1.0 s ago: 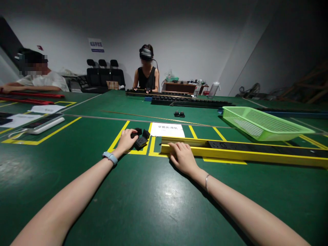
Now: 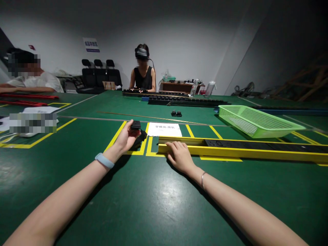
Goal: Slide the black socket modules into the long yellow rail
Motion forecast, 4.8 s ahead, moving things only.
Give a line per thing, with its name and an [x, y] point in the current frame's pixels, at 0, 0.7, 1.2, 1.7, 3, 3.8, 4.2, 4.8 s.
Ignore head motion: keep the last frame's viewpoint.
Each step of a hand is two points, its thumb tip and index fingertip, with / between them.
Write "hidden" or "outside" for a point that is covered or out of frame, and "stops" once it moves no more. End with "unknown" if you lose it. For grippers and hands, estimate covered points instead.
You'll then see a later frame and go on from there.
black socket module: [135, 128] [151, 138] [154, 140] stops
left hand: [132, 122]/[137, 125] [158, 139]/[154, 133] [161, 141]/[157, 135] [161, 140]/[158, 135] [161, 140]/[156, 135] [157, 138]/[157, 137] [156, 137]/[157, 137] [155, 136]/[154, 137]

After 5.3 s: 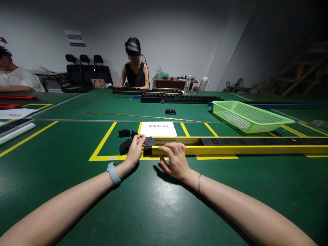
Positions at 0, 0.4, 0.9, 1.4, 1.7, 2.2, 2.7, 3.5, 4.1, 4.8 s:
black socket module: [149, 143] [150, 143] [152, 142] [156, 142] [159, 142] [162, 142] [166, 142] [174, 142] [179, 141] [186, 142]
left hand: [145, 137]/[146, 137] [142, 137]/[143, 138] [144, 137]/[145, 140] [146, 138]/[147, 140] [149, 139]/[150, 140] [154, 140]/[154, 146] [157, 138]/[165, 142] [170, 138]/[175, 144] [177, 137]/[181, 144] [186, 135]/[189, 145]
right hand: [161, 157]/[158, 149] [154, 169]/[160, 172] [156, 161]/[162, 167] [156, 161]/[161, 166] [156, 161]/[161, 166] [157, 160]/[160, 165] [157, 160]/[160, 166] [157, 161]/[160, 165] [158, 162]/[160, 165] [157, 162]/[158, 163]

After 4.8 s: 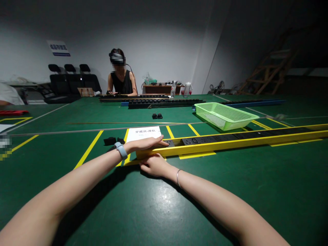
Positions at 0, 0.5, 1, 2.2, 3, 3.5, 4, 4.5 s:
black socket module: [169, 143] [174, 143] [178, 143] hidden [177, 142] stops
left hand: [164, 138]/[170, 146] [169, 138]/[175, 145] [175, 138]/[179, 146] unknown

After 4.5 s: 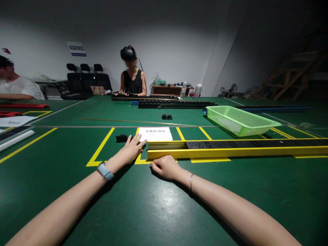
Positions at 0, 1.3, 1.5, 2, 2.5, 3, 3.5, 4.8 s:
black socket module: hidden hidden [136, 147] [137, 151] [141, 150] [140, 148] [140, 146] [143, 147]
left hand: [142, 148]/[146, 140] [140, 139]/[145, 132] [142, 134]/[145, 131] [142, 141]/[143, 137] [143, 147]/[143, 138] [143, 154]/[145, 140] [144, 150]/[144, 140] [148, 151]/[148, 142]
right hand: [152, 164]/[157, 170] [152, 164]/[157, 170] [152, 164]/[158, 170] [152, 164]/[157, 170] [152, 164]/[157, 170] [152, 164]/[157, 170] [152, 164]/[157, 170] [153, 164]/[149, 158]

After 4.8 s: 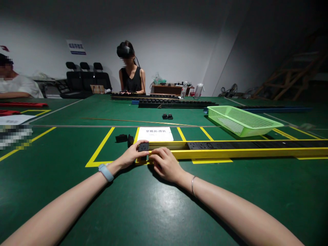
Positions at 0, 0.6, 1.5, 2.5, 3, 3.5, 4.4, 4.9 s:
black socket module: [143, 148] [143, 148] [144, 148] [147, 147] [148, 147] [150, 147] stops
left hand: [149, 152]/[149, 143] [149, 152]/[149, 142] [150, 152]/[150, 142] [150, 153]/[150, 139] [150, 152]/[146, 137] [150, 153]/[148, 139] [150, 153]/[148, 141] [150, 153]/[148, 142]

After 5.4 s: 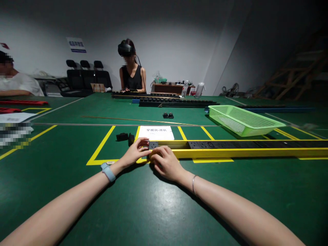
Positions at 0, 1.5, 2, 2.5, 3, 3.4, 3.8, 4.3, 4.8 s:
black socket module: [153, 146] [154, 146] [157, 146] [162, 146] [165, 146] [168, 146] [171, 146] [176, 146] [177, 146]
left hand: [151, 151]/[149, 141] [151, 153]/[148, 143] [152, 152]/[151, 143] [153, 152]/[155, 146] [156, 152]/[159, 146] [160, 150]/[160, 149] [163, 149]/[162, 150] [168, 149]/[167, 151] [170, 148]/[169, 151]
right hand: [155, 164]/[151, 160] [155, 164]/[152, 161] [155, 168]/[151, 167] [154, 171]/[153, 170] [155, 169]/[155, 169] stops

